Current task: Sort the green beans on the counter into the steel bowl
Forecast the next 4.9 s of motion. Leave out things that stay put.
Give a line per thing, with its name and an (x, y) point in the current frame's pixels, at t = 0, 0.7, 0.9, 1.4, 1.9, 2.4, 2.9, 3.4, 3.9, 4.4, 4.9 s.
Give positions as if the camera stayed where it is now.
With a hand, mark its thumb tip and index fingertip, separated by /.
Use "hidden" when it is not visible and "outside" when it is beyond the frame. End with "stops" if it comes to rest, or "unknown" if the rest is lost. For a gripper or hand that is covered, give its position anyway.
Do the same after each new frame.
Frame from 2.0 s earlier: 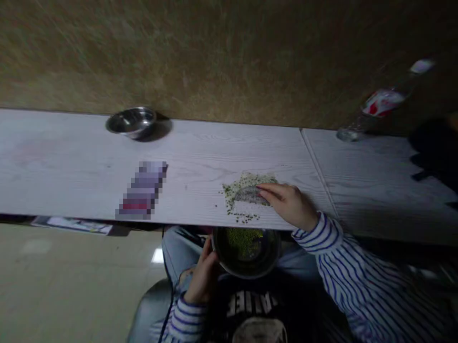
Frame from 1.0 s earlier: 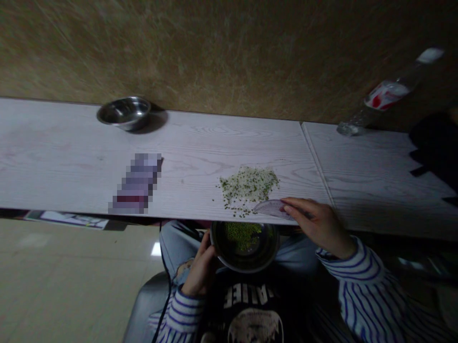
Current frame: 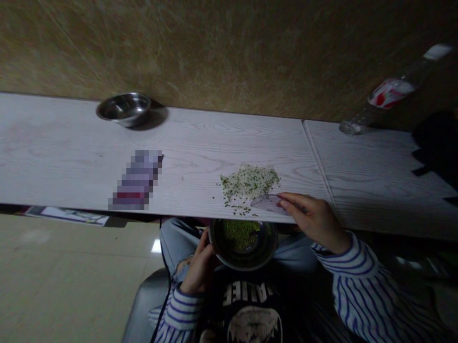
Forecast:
clear plastic protractor: (269, 203) (269, 207) (270, 205) (272, 206) (266, 205) (265, 204) (262, 204) (260, 206) (258, 198) (252, 202) (251, 202)
right hand: (283, 201)/(273, 197) (282, 205)/(273, 201) (284, 203)/(275, 199) (285, 204)/(275, 200) (279, 203)/(270, 198) (278, 202)/(269, 197) (275, 202)/(267, 197) (272, 204)/(263, 199) (270, 196)/(262, 191) (264, 199)/(255, 196) (263, 199)/(254, 196)

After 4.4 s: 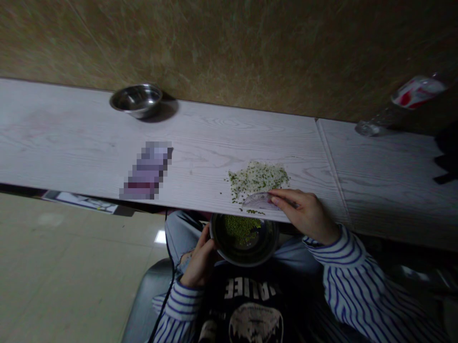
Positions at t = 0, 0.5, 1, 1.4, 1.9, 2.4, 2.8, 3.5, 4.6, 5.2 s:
steel bowl with green beans: (245, 238) (244, 238) (243, 238) (242, 238) (238, 237) (236, 237) (233, 236) (235, 238) (243, 239) (248, 242)
clear plastic protractor: (260, 200) (259, 200) (257, 196) (251, 195) (245, 198) (245, 188) (196, 177) (212, 203) (258, 196) (261, 211)
left hand: (221, 241)/(218, 220) (220, 241)/(217, 220) (219, 242)/(217, 220) (217, 240)/(215, 219) (213, 242)/(211, 222) (211, 242)/(211, 220) (207, 245)/(204, 220) (210, 245)/(209, 221) (218, 242)/(216, 219) (221, 246)/(220, 220)
right hand: (273, 198)/(263, 194) (272, 198)/(262, 194) (271, 193)/(262, 188) (265, 193)/(256, 188) (256, 194)/(246, 190) (252, 190)/(247, 182) (203, 173)/(195, 172) (215, 197)/(208, 199) (270, 194)/(261, 192) (272, 211)/(263, 208)

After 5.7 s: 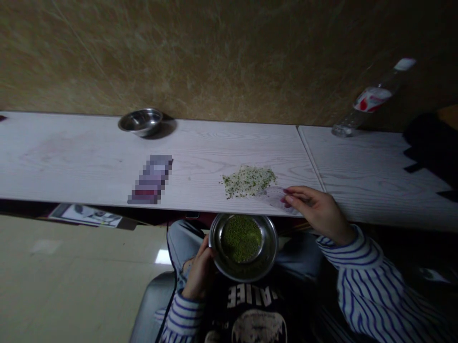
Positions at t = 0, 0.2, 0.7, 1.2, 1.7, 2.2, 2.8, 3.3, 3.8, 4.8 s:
steel bowl with green beans: (243, 246) (246, 248) (241, 242) (247, 239) (239, 236) (235, 233) (234, 233) (233, 234) (238, 234) (243, 235)
clear plastic protractor: (276, 197) (285, 196) (295, 197) (306, 198) (248, 197) (238, 190) (245, 177) (227, 197) (245, 179) (262, 173)
left hand: (218, 250)/(219, 234) (219, 250)/(221, 234) (216, 242)/(216, 225) (224, 238)/(222, 222) (219, 234)/(216, 223) (215, 229)/(212, 219) (214, 229)/(212, 217) (213, 230)/(210, 218) (218, 229)/(215, 218) (222, 233)/(220, 220)
right hand: (282, 198)/(281, 193) (290, 197)/(292, 192) (303, 199)/(306, 194) (311, 201)/(315, 194) (259, 202)/(256, 199) (247, 191)/(241, 190) (256, 180)/(251, 178) (236, 197)/(231, 197) (255, 178)/(249, 177) (269, 170)/(264, 169)

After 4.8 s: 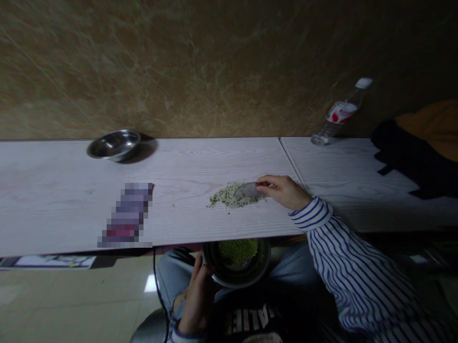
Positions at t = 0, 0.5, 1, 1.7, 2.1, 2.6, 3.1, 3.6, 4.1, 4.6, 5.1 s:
steel bowl with green beans: (237, 260) (240, 260) (240, 260) (241, 261) (245, 261) stops
clear plastic protractor: (250, 191) (275, 187) (262, 194) (276, 203) (280, 208) (276, 210) (282, 216) (281, 220) (278, 219) stops
left hand: (214, 262)/(211, 246) (217, 260)/(214, 244) (217, 261)/(215, 246) (219, 265)/(217, 248) (223, 264)/(219, 248) stops
right hand: (256, 187)/(252, 186) (281, 188)/(284, 187) (259, 193)/(265, 193) (278, 203)/(282, 202) (283, 209)/(286, 207) (279, 210)/(281, 208) (289, 217)/(288, 216) (291, 221)/(288, 220) (286, 220)/(283, 219) (283, 220)/(281, 219) (282, 219)/(279, 219)

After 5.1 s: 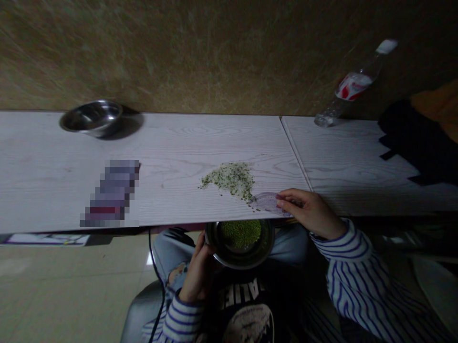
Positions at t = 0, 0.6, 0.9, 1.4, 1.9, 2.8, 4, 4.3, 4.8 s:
clear plastic protractor: (269, 202) (260, 208) (263, 207) (256, 190) (268, 179) (271, 188) (272, 205) (277, 205) (279, 206)
right hand: (277, 202)/(273, 202) (270, 207)/(267, 207) (273, 207)/(269, 207) (264, 187)/(259, 187) (274, 177)/(274, 176) (278, 187)/(277, 186) (281, 205)/(279, 204) (287, 205)/(284, 206) (288, 207)/(286, 206)

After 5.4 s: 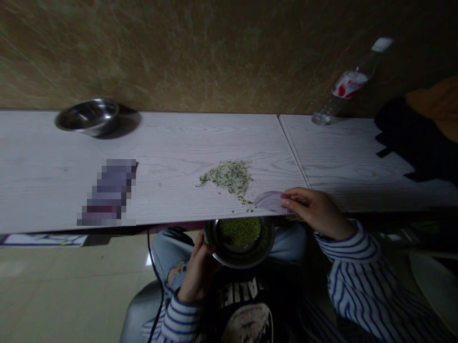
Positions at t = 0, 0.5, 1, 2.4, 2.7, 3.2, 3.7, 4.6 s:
clear plastic protractor: (272, 201) (272, 204) (275, 207) (261, 206) (254, 203) (266, 204) (249, 194) (264, 185)
right hand: (281, 201)/(279, 201) (282, 204)/(280, 205) (285, 207)/(282, 207) (270, 207)/(267, 207) (263, 203)/(260, 203) (274, 204)/(271, 204) (258, 190)/(252, 190) (269, 183)/(267, 183)

